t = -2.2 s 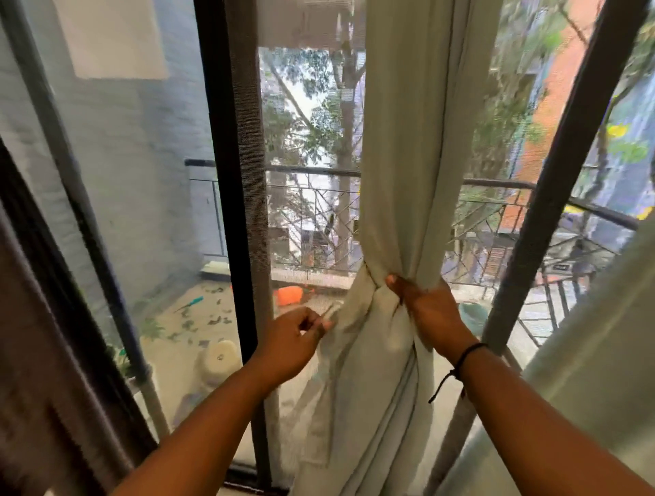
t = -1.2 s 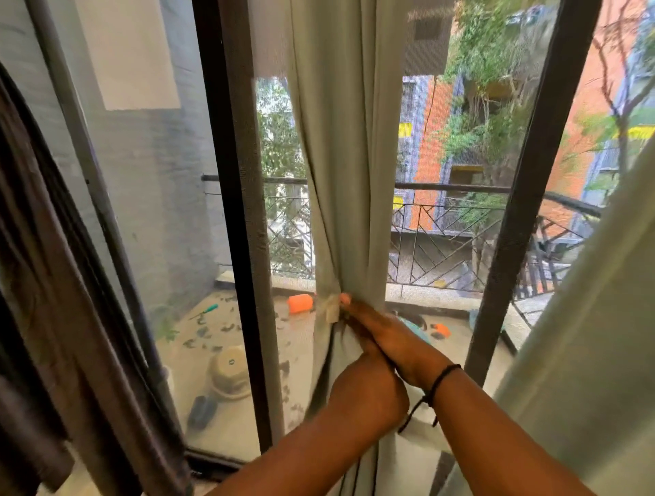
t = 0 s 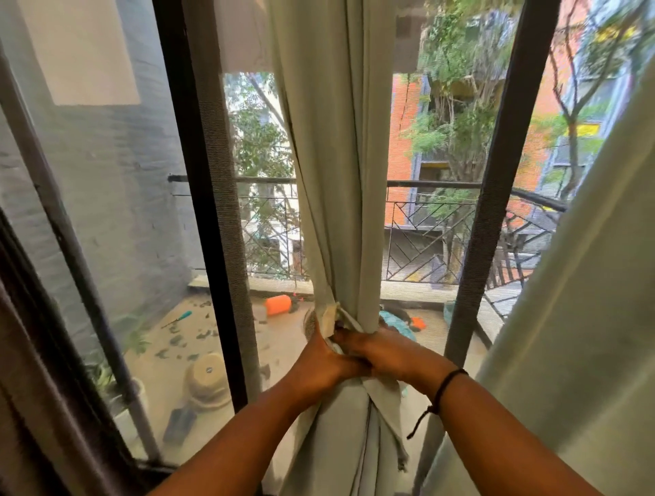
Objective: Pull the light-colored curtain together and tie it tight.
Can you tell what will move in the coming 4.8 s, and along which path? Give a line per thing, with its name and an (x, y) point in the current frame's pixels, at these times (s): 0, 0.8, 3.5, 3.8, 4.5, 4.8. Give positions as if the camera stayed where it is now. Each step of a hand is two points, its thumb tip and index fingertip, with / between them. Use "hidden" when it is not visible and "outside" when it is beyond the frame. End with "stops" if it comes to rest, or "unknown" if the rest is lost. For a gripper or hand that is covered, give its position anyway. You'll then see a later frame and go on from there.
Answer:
light green curtain: (346, 251) (342, 240) hidden (275, 220) (293, 229) (298, 228)
light green fabric tieback strap: (381, 394) (395, 355) (255, 336) (284, 293) (252, 317) (271, 325)
left hand: (368, 363)/(366, 333) (342, 357)/(344, 335) unknown
right hand: (326, 328)/(333, 329) (385, 351)/(369, 352) (236, 274)/(273, 306) (306, 294)/(300, 281) (241, 326)/(264, 327) (258, 312)/(285, 322)

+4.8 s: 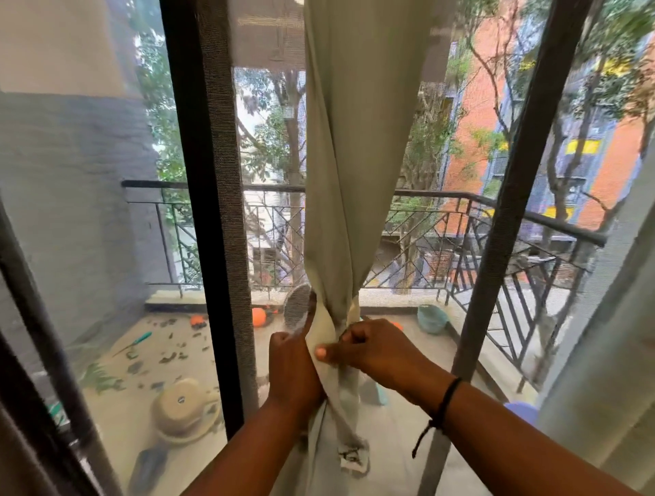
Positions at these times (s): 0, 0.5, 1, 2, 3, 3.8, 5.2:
light green curtain: (341, 245) (334, 236) (368, 242) (404, 245) (377, 235) (385, 240) (360, 243)
light green fabric tieback strap: (330, 363) (367, 336) (382, 329) (414, 331) (434, 322) (362, 344) (386, 327)
left hand: (337, 341)/(313, 325) (330, 318)/(314, 289) (359, 327)/(371, 331) (396, 338)/(396, 312) (389, 338)/(373, 324) (402, 323)/(400, 309) (373, 326)/(362, 333)
right hand: (312, 349)/(344, 358) (387, 377)/(368, 360) (394, 324)/(386, 330) (395, 328)/(400, 301) (467, 325)/(473, 322) (395, 320)/(400, 311) (409, 312)/(400, 319)

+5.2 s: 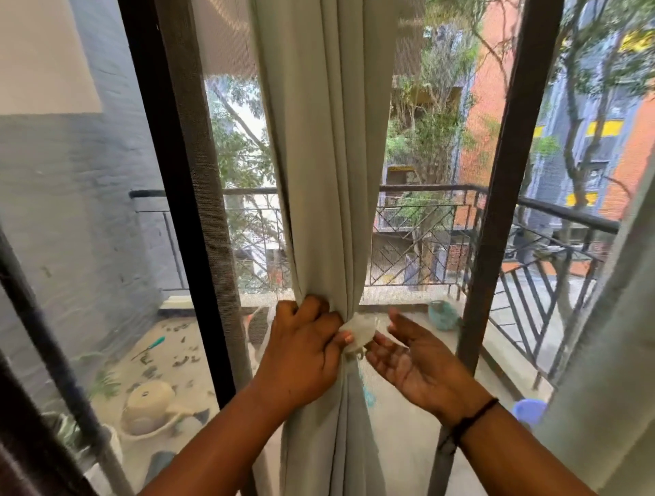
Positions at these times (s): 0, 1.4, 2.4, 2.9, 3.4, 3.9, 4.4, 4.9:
light green curtain: (330, 245) (347, 258) (340, 250) (342, 253) (335, 248) (336, 243) (342, 213) (332, 226)
light green fabric tieback strap: (358, 331) (396, 351) (360, 372) (365, 357) (350, 340) (356, 331) (380, 327) (353, 319)
left hand: (343, 331)/(335, 338) (335, 345)/(344, 337) (359, 352)/(366, 330) (352, 360)/(386, 317) (363, 310)/(364, 322) (358, 320)/(366, 323) (410, 277)/(446, 266) unknown
right hand: (383, 315)/(377, 322) (417, 310)/(397, 314) (358, 375)/(347, 364) (360, 351)/(351, 341) (365, 340)/(384, 332) (373, 348)/(378, 325) (337, 365)/(335, 343) unknown

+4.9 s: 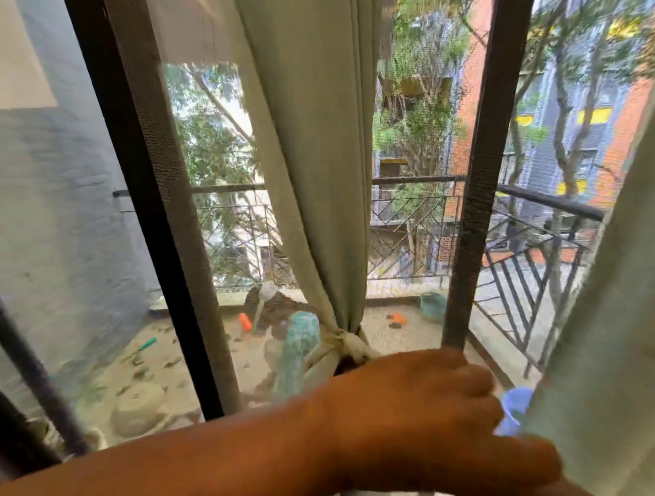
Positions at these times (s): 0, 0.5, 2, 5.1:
light green curtain: (294, 221) (280, 238) (297, 247) (244, 137)
light green fabric tieback strap: (324, 321) (309, 313) (357, 323) (314, 342)

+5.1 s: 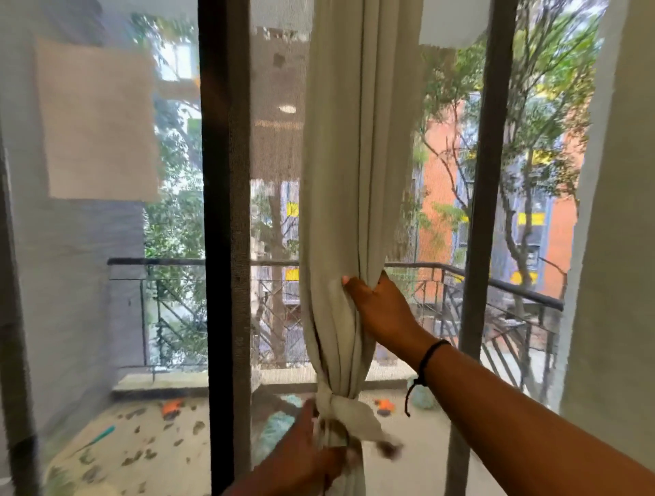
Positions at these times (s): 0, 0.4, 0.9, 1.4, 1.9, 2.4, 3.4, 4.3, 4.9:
light green curtain: (343, 245) (398, 150) (400, 142) (360, 124) (387, 147) (396, 175) (335, 282) outside outside
light green fabric tieback strap: (348, 411) (348, 411) hidden hidden hidden hidden (332, 368) stops
left hand: (363, 447)/(334, 396) (406, 166)/(361, 161) (381, 80)/(377, 104) (351, 84)/(327, 97) (361, 136)/(349, 127) (395, 192)/(372, 157) (347, 358)/(308, 314) outside outside
right hand: (348, 271)/(348, 256) (379, 242)/(384, 230) (406, 104)/(405, 106) (352, 154)/(368, 132) (409, 163)/(406, 159) (387, 187)/(386, 189) (339, 374)/(340, 339) outside outside

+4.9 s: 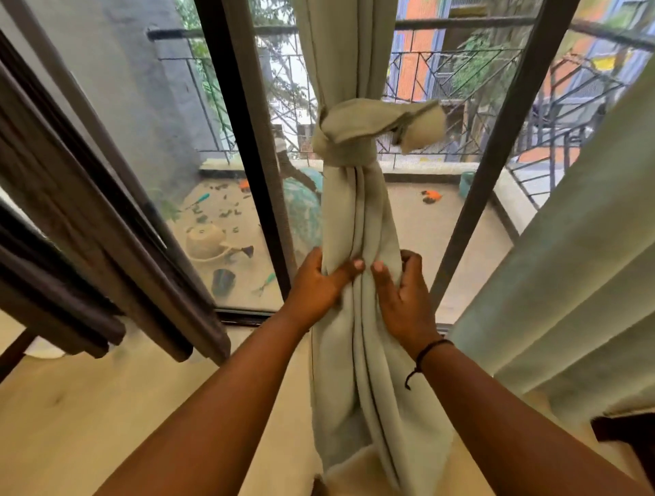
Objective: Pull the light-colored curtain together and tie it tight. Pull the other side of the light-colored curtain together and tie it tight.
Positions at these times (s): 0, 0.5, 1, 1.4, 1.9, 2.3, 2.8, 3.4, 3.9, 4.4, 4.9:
light green curtain: (355, 215) (337, 216) (334, 191) (330, 173) (448, 267) stops
light green curtain: (573, 266) (573, 266) (573, 266) (573, 266) (573, 266) outside outside outside outside outside hidden
left hand: (363, 259)/(353, 242) (253, 240)/(253, 235) (302, 243)/(290, 234) (389, 290)/(369, 288) (525, 311)/(507, 300) (623, 311)/(579, 279) outside/(621, 229) outside outside outside unknown
right hand: (374, 266)/(387, 255) (418, 255)/(430, 265) (379, 261)/(390, 257) (437, 271)/(443, 246) (578, 331)/(573, 312) (645, 341)/(652, 321) outside outside outside outside unknown

